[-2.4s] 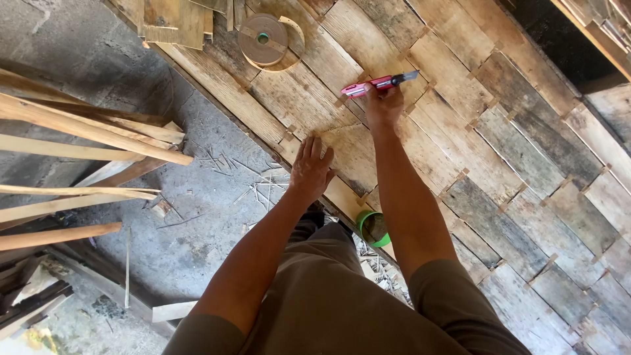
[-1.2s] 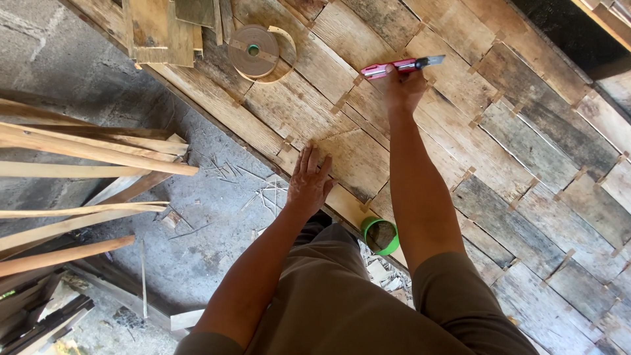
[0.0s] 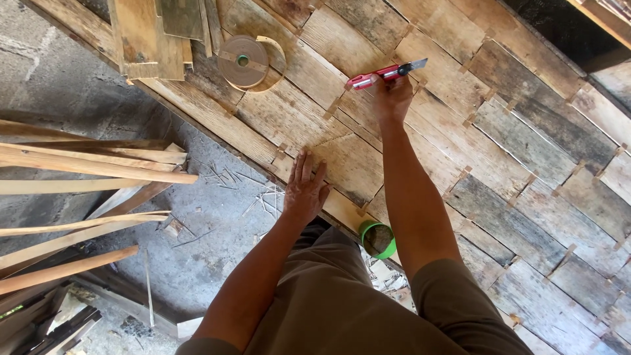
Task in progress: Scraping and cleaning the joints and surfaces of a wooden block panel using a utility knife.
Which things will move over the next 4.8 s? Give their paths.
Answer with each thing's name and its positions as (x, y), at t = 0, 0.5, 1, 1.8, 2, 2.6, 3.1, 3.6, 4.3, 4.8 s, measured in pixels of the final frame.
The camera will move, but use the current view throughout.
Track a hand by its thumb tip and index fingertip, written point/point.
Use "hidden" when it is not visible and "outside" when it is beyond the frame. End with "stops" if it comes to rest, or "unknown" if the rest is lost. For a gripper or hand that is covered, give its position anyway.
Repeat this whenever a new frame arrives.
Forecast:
red utility knife: (386, 74) (384, 70) (435, 84) (434, 102) (435, 103) (428, 108) (460, 95) (460, 79) (453, 82) (469, 80)
left hand: (331, 185)/(323, 161) (330, 184)/(322, 159) (331, 186)/(323, 160) (334, 185)/(278, 195) (334, 182)/(279, 195) (335, 185)/(278, 197) stops
right hand: (374, 74)/(381, 74) (371, 73)/(381, 74) (419, 83)/(428, 88) (419, 105)/(428, 106) (418, 106)/(427, 105) (416, 114)/(423, 112) (442, 95)/(452, 99) (444, 78)/(454, 82) (437, 85)/(444, 85) (459, 79)/(467, 78)

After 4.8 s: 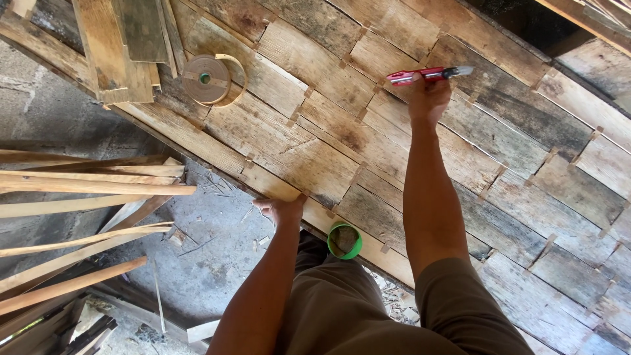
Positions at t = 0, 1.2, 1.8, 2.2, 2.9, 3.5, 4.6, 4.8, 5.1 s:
red utility knife: (428, 74) (382, 43) (378, 50) (399, 40) (399, 16) (395, 22) (463, 67) (469, 70) (459, 68)
left hand: (308, 192)/(251, 205) (304, 193)/(248, 207) (303, 193)/(247, 206) (302, 194)/(246, 208) (300, 196)/(246, 208) (300, 197)/(242, 209) (297, 197)/(243, 210) stops
right hand: (418, 73)/(426, 72) (365, 45)/(375, 45) (362, 54)/(370, 54) (380, 44)/(387, 44) (387, 14)/(400, 20) (376, 24)/(387, 25) (451, 64)/(461, 68) (457, 67)/(467, 70) (446, 68)/(458, 75)

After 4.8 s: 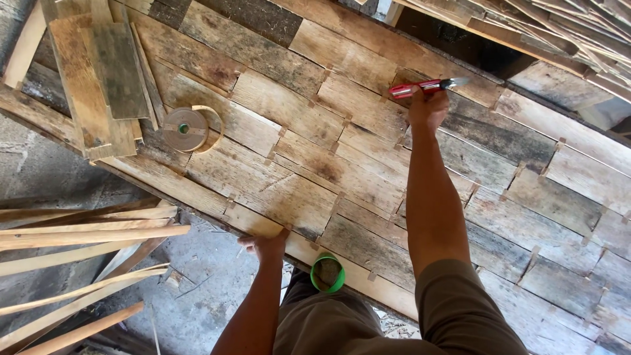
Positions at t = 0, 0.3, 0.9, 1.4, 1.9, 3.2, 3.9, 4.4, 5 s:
red utility knife: (427, 87) (419, 86) (413, 93) (440, 66) (432, 64) (457, 108) (443, 117) (441, 116) (428, 127)
right hand: (415, 86)/(425, 87) (407, 88)/(419, 92) (401, 96)/(411, 99) (428, 63)/(438, 64) (421, 62)/(430, 63) (442, 107)/(450, 110) (434, 116)/(440, 118) (431, 116)/(439, 118) (420, 126)/(427, 127)

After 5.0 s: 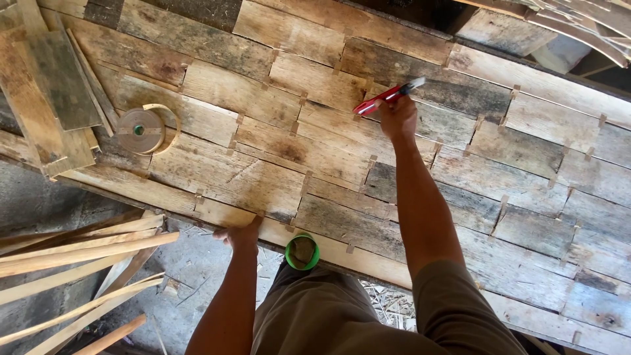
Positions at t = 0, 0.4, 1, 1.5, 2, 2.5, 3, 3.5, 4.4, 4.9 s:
red utility knife: (388, 97) (391, 96) (383, 100) (403, 140) (403, 139) (387, 143) (376, 160) (382, 169) (381, 189) (369, 226)
right hand: (380, 97)/(388, 97) (382, 99)/(388, 99) (377, 105)/(385, 104) (390, 146)/(398, 145) (390, 139)/(397, 138) (379, 149)/(385, 148) (367, 165)/(375, 162) (368, 175)/(376, 172) (373, 190)/(381, 189) (359, 231)/(366, 229)

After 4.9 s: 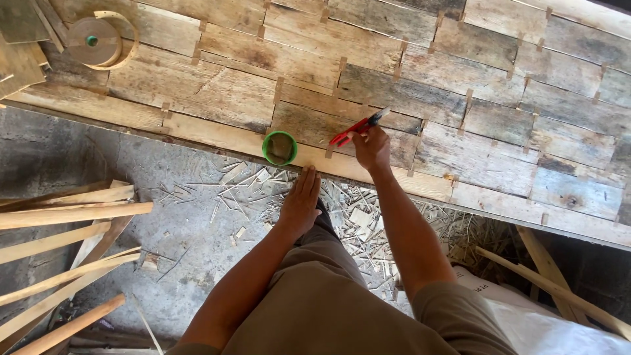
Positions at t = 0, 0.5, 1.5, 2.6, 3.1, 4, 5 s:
red utility knife: (358, 128) (353, 135) (377, 121) (374, 96) (380, 86) (447, 111) (451, 111)
left hand: (321, 213)/(317, 174) (320, 218)/(313, 174) (315, 214)/(311, 174) (318, 212)/(310, 176) (323, 214)/(311, 174) (356, 199)/(348, 162) (365, 209)/(362, 166)
right hand: (349, 134)/(355, 133) (345, 138)/(354, 138) (373, 121)/(380, 121) (368, 100)/(377, 100) (372, 89)/(380, 88) (439, 110)/(446, 109) (439, 110)/(445, 111)

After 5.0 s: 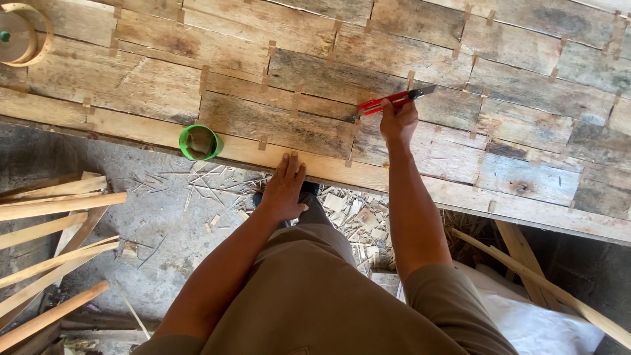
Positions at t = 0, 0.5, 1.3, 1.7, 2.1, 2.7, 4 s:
red utility knife: (396, 100) (393, 101) (387, 108) (387, 110) (388, 120) (388, 133) (372, 157)
left hand: (307, 206)/(302, 162) (304, 208)/(301, 163) (305, 209)/(302, 163) (305, 207)/(302, 162) (305, 207)/(302, 162) (305, 207)/(299, 162) (295, 212)/(292, 164)
right hand: (384, 99)/(390, 100) (381, 100)/(388, 100) (377, 109)/(385, 109) (377, 113)/(384, 112) (377, 123)/(382, 123) (375, 136)/(377, 137) (364, 158)/(368, 158)

